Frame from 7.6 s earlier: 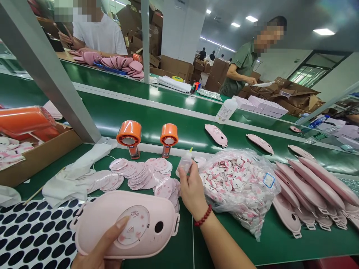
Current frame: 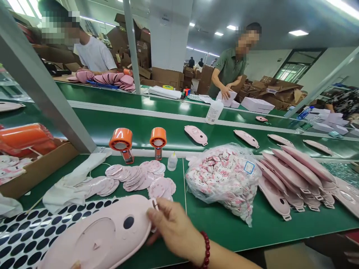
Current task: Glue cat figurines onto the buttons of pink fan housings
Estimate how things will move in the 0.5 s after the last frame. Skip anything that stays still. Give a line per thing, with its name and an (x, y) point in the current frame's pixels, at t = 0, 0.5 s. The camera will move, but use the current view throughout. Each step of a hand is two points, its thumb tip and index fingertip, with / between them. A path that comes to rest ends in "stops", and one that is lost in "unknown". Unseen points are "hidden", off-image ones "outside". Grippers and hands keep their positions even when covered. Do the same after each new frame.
right hand: (146, 212)/(140, 209) (163, 194)/(157, 194)

